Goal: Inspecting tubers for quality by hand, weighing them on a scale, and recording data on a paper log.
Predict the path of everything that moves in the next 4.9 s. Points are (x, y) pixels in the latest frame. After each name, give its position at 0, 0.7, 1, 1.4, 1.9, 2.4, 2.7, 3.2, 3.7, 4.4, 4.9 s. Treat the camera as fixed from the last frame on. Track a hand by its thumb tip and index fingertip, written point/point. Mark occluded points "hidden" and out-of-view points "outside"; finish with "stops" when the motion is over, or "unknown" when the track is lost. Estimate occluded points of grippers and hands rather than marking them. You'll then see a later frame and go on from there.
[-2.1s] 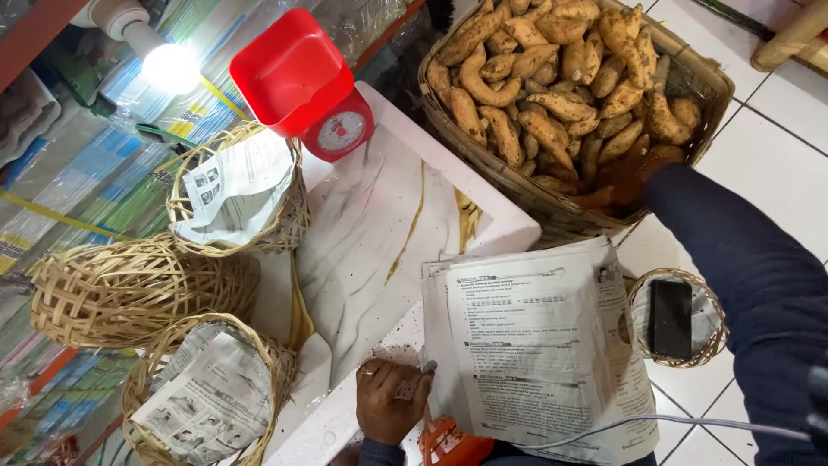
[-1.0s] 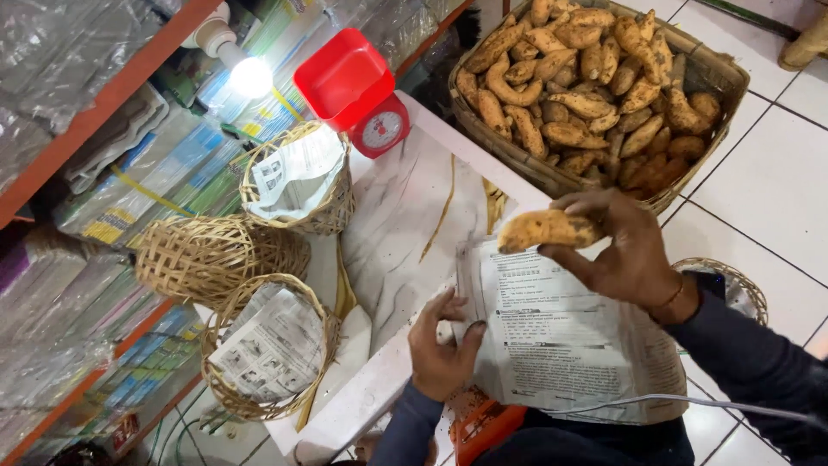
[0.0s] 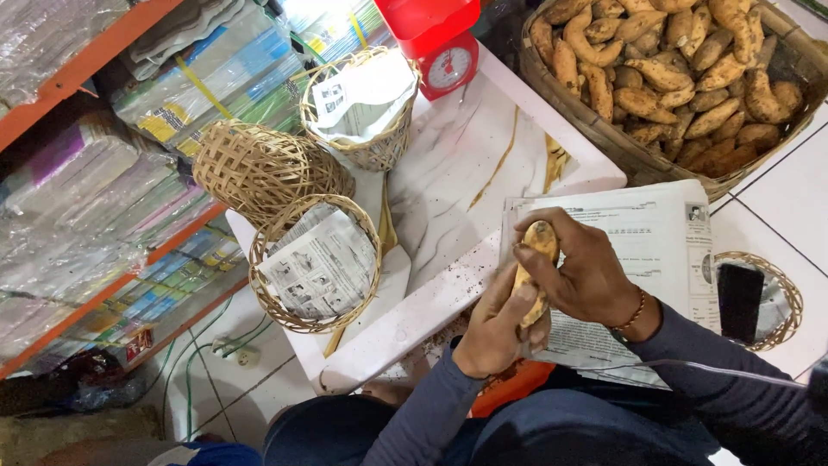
curved sweet potato: (536, 269) (540, 284) (531, 277) (529, 277) (542, 271) (531, 263) (524, 261) (517, 272) (513, 272) (476, 280) (488, 275)
left hand: (529, 287)/(542, 250) (513, 286)/(546, 323) (524, 294)/(539, 307) (503, 284)/(532, 313) (507, 284)/(548, 278) (507, 287)/(523, 265) (519, 300)/(532, 283) (474, 268)/(537, 316) (456, 263)/(495, 250) (449, 257)/(471, 258) (481, 265)/(476, 243)
right hand: (521, 253)/(515, 229) (537, 196)/(517, 269) (519, 246)/(518, 249) (515, 264)/(494, 234) (549, 200)/(517, 247) (534, 196)/(513, 231) (505, 244)/(520, 231) (528, 218)/(518, 237) (508, 296)/(510, 255) (483, 305)/(482, 267) (503, 296)/(512, 274)

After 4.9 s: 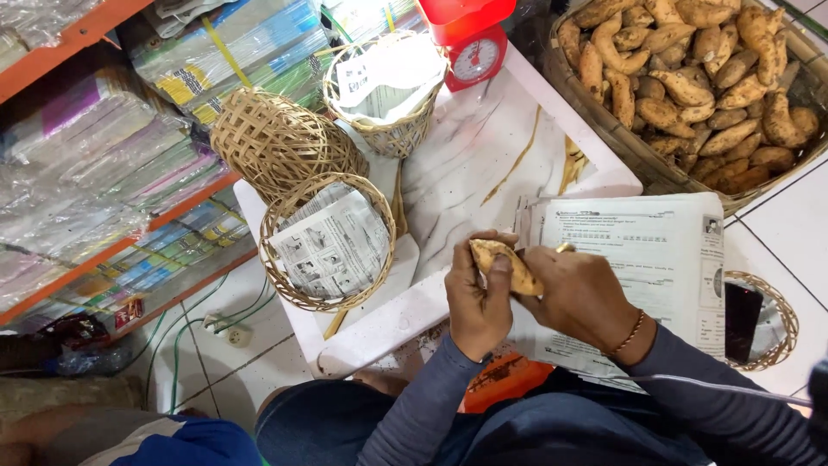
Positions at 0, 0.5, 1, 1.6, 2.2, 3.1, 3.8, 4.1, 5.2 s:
curved sweet potato: (506, 267) (501, 275) (500, 288) (506, 277) (495, 278) (528, 284) (510, 280) (522, 280) (527, 276)
left hand: (505, 254)/(500, 232) (510, 259)/(505, 240) (468, 248)/(498, 270) (454, 261)/(497, 249) (442, 252)/(478, 249) (543, 297)/(557, 283) (510, 294)/(521, 301) (512, 285)/(535, 262) (497, 273)/(521, 268)
right hand: (517, 290)/(527, 269) (504, 313)/(507, 283) (499, 299)/(486, 250) (503, 295)/(523, 256) (509, 299)/(506, 261) (520, 231)/(498, 244) (511, 237)/(481, 252) (520, 225)/(490, 244) (532, 213)/(497, 234)

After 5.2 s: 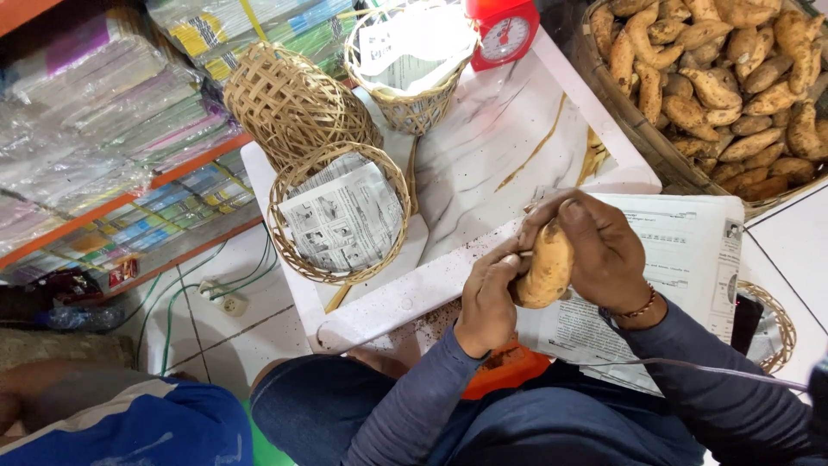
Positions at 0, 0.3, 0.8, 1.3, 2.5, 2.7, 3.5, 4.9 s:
curved sweet potato: (549, 264) (554, 255) (536, 264) (537, 261) (535, 274) (545, 264) (545, 249) (530, 265)
left hand: (516, 260)/(541, 256) (537, 269)/(560, 255) (532, 276)/(558, 238) (528, 279)/(552, 258) (532, 265)/(552, 283) (532, 259)/(566, 251) (535, 259)/(542, 235) (521, 243)/(544, 244)
right hand: (563, 198)/(523, 218) (570, 189)/(532, 207) (542, 217)/(512, 229) (544, 211)/(512, 226) (538, 224)/(504, 242) (566, 204)/(522, 211) (571, 192)/(518, 210) (551, 213)/(510, 229)

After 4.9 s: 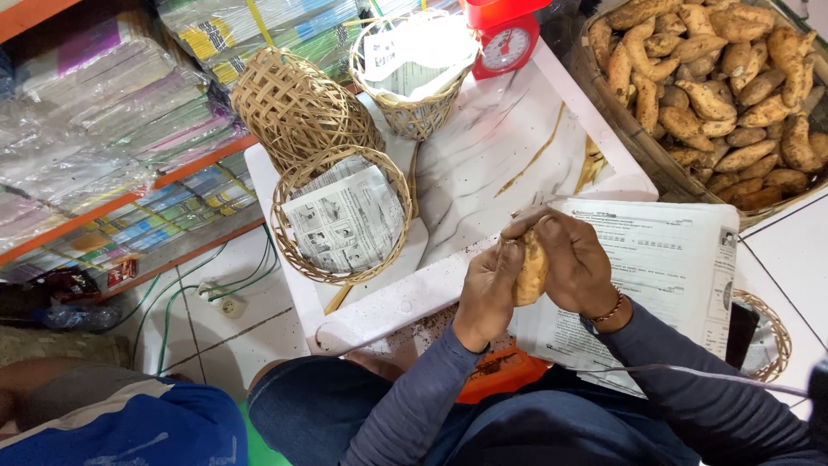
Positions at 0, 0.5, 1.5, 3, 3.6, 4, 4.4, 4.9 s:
curved sweet potato: (529, 267) (528, 265) (541, 239) (537, 230) (535, 236) (535, 252) (525, 212) outside
left hand: (520, 245)/(543, 247) (516, 241)/(544, 252) (521, 257)/(552, 245) (499, 238)/(536, 278) (515, 246)/(535, 243) (497, 248)/(549, 265) (523, 250)/(514, 221) (490, 262)/(474, 235)
right hand: (550, 216)/(510, 231) (550, 212)/(511, 228) (538, 205)/(525, 181) (545, 209)/(529, 168) (534, 223)/(545, 203) (549, 219)/(545, 209) (508, 220)/(504, 202) outside

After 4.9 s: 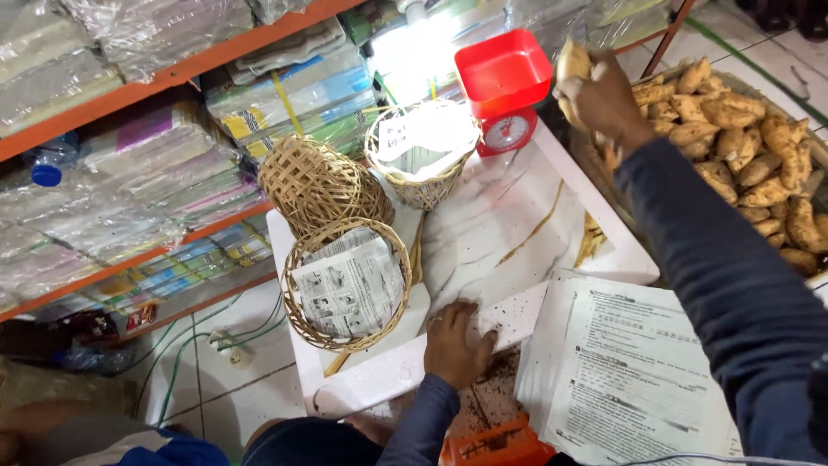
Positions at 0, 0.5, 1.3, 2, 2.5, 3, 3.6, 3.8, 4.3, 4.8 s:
curved sweet potato: (573, 71) (493, 54) (475, 83) (489, 81) stops
left hand: (491, 334)/(477, 306) (499, 335)/(480, 307) (504, 341)/(482, 314) (504, 342)/(483, 316) (506, 341)/(484, 316) (506, 345)/(487, 317) (511, 413)/(502, 369) (515, 414)/(504, 372) (510, 410)/(506, 374) (516, 417)/(508, 380)
right hand: (564, 86)/(579, 56) (483, 50)/(506, 62) (489, 84)/(500, 81) (520, 109)/(514, 107) (522, 111)/(507, 94) (655, 88)/(642, 57) (787, 246)/(787, 259) (752, 266)/(766, 287) (708, 261)/(742, 253) (710, 270)/(723, 269)

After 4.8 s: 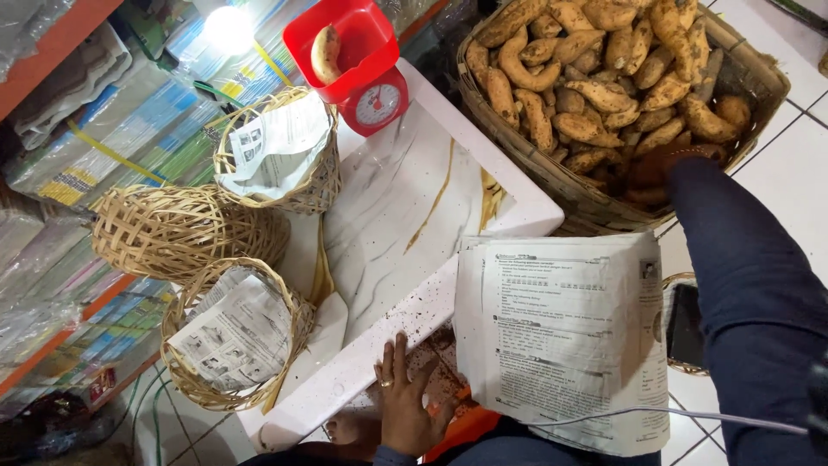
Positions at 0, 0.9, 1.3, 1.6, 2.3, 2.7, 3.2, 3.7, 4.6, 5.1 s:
short plump sweet potato: hidden (505, 318) (421, 349) (404, 361) (395, 345) (392, 346) (393, 361) (388, 354) (377, 356) (387, 352)
left hand: (454, 398)/(441, 363) (429, 384)/(433, 326) (389, 331)/(442, 328) (376, 347)/(429, 350) (365, 362)/(390, 309) (398, 365)/(395, 305) (397, 382)/(380, 307) (396, 367)/(395, 312) (369, 341)/(383, 314) (375, 338)/(392, 308)
right hand: (625, 184)/(641, 176) (500, 363)/(484, 293) (390, 394)/(383, 344) (392, 326)/(382, 349) (370, 356)/(373, 323) (380, 359)/(351, 310) (405, 321)/(367, 347) (397, 343)/(358, 335) (375, 369)/(332, 331) (387, 363)/(352, 329)

